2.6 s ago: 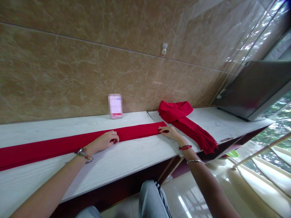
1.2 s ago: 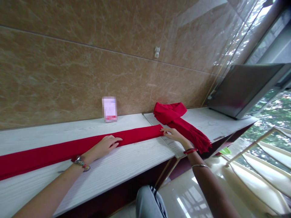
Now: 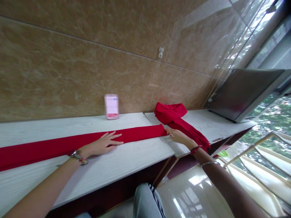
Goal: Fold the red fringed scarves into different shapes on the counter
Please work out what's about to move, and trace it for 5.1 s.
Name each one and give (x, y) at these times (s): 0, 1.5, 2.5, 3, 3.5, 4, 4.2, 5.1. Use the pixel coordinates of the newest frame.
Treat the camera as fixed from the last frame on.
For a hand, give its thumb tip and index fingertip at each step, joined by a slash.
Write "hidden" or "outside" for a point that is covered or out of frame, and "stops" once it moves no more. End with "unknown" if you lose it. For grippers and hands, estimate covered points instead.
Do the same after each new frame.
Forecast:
red fringed scarf: (89, 139) (94, 141) (93, 141) (94, 141) (93, 139) (93, 139) (97, 139) (84, 143)
left hand: (116, 147)/(123, 144) (88, 148)/(93, 145) (85, 145)/(89, 144) (87, 147)/(91, 145) (84, 144)/(91, 140) (78, 142)/(93, 135) (82, 147)/(96, 139) (76, 154)/(84, 144)
right hand: (170, 134)/(164, 131) (116, 141)/(110, 141) (118, 141)/(110, 140) (117, 141)/(112, 140) (119, 138)/(112, 136) (120, 135)/(113, 133) (121, 139)/(113, 138) (93, 149)/(85, 146)

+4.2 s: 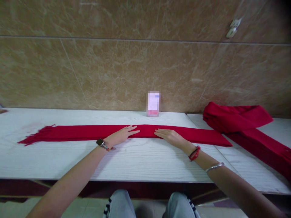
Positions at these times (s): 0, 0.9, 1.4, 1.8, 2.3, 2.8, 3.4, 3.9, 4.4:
red fringed scarf: (140, 131) (131, 132) (129, 133) (127, 133) (126, 133) (124, 133) (127, 132) (129, 134) (130, 134)
left hand: (129, 135)/(139, 131) (125, 140)/(130, 133) (121, 135)/(123, 138) (118, 138)/(121, 136) (115, 138)/(117, 140) (102, 139)/(106, 131) (75, 140)/(80, 136) (63, 139)/(73, 131) (54, 145)/(68, 136)
right hand: (162, 137)/(154, 134) (138, 140)/(131, 135) (143, 138)/(135, 138) (143, 140)/(135, 138) (144, 140)/(137, 137) (146, 142)/(139, 138) (104, 139)/(101, 138) (108, 137)/(102, 137) (109, 142)/(101, 142)

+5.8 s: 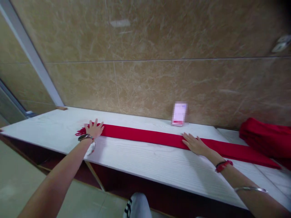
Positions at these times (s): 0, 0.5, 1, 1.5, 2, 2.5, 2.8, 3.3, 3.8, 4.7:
red fringed scarf: (157, 138) (159, 137) (160, 135) (155, 134) (158, 134) (164, 131) (158, 131) (156, 130) (158, 131) (151, 131)
left hand: (105, 125)/(105, 121) (144, 134)/(145, 129) (150, 130)/(151, 127) (174, 139)/(176, 134) (186, 150)/(190, 145) unknown
right hand: (184, 143)/(179, 139) (201, 144)/(194, 138) (223, 142)/(219, 135) (229, 145)/(224, 140) (245, 142)/(245, 139) (219, 145)/(218, 146) (201, 140)/(202, 145) (199, 130)/(198, 129) (196, 133)/(197, 126) (189, 138)/(188, 130)

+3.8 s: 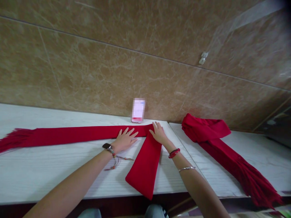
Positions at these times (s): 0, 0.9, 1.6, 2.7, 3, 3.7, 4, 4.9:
red fringed scarf: (114, 133) (104, 133) (97, 135) (140, 151) (141, 145) (137, 145) (136, 146) (138, 150)
left hand: (138, 140)/(139, 133) (127, 135)/(128, 129) (52, 136)/(55, 132) (139, 137)/(144, 130) (135, 130)/(140, 126) (104, 141)/(111, 136) (107, 140)/(112, 140) (109, 146)/(124, 146)
right hand: (151, 131)/(153, 123) (144, 137)/(145, 128) (108, 142)/(109, 132) (142, 130)/(137, 131) (151, 136)/(148, 137) (141, 136)/(139, 139) (141, 138)/(141, 136) (144, 149)/(139, 143)

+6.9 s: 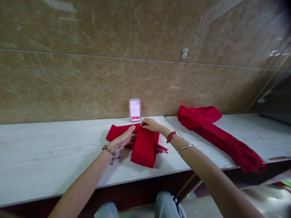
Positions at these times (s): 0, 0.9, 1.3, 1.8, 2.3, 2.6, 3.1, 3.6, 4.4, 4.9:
red fringed scarf: (143, 142) (141, 140) (145, 144) (147, 145) (142, 143) (143, 146) (141, 147) (138, 139) (137, 143) (136, 143)
left hand: (139, 131)/(140, 129) (137, 134)/(134, 126) (140, 138)/(142, 131) (141, 145)/(142, 133) (121, 148)/(127, 139) (118, 154)/(123, 136) (125, 155)/(135, 145) (125, 149)/(141, 147) (122, 131)/(124, 129) (123, 142)/(128, 138)
right hand: (143, 127)/(140, 128) (152, 138)/(152, 136) (163, 142)/(161, 136) (166, 146)/(163, 139) (153, 148)/(153, 142) (153, 149)/(154, 144) (155, 134)/(156, 129) (156, 125)/(153, 118) (145, 138)/(139, 132) (147, 136)/(140, 133)

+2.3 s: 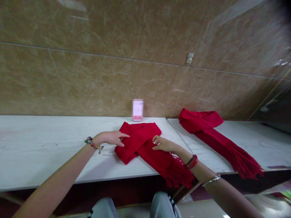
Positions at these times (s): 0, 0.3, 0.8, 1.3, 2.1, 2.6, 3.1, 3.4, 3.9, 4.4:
red fringed scarf: (143, 142) (144, 145) (142, 146) (139, 138) (138, 142) (137, 142) (135, 144) (131, 143) stops
left hand: (123, 145)/(129, 137) (119, 150)/(125, 134) (126, 152)/(137, 143) (126, 147)/(142, 146) (124, 129)/(126, 127) (125, 139)/(130, 136) (123, 147)/(131, 147) (117, 143)/(130, 136) (124, 132)/(126, 129) (126, 123)/(126, 122)
right hand: (154, 148)/(154, 142) (154, 149)/(155, 144) (156, 134)/(157, 129) (157, 125)/(154, 118) (146, 138)/(140, 131) (148, 136)/(141, 132) (147, 136)/(142, 131) (147, 136)/(141, 132) (146, 137)/(141, 134) unknown

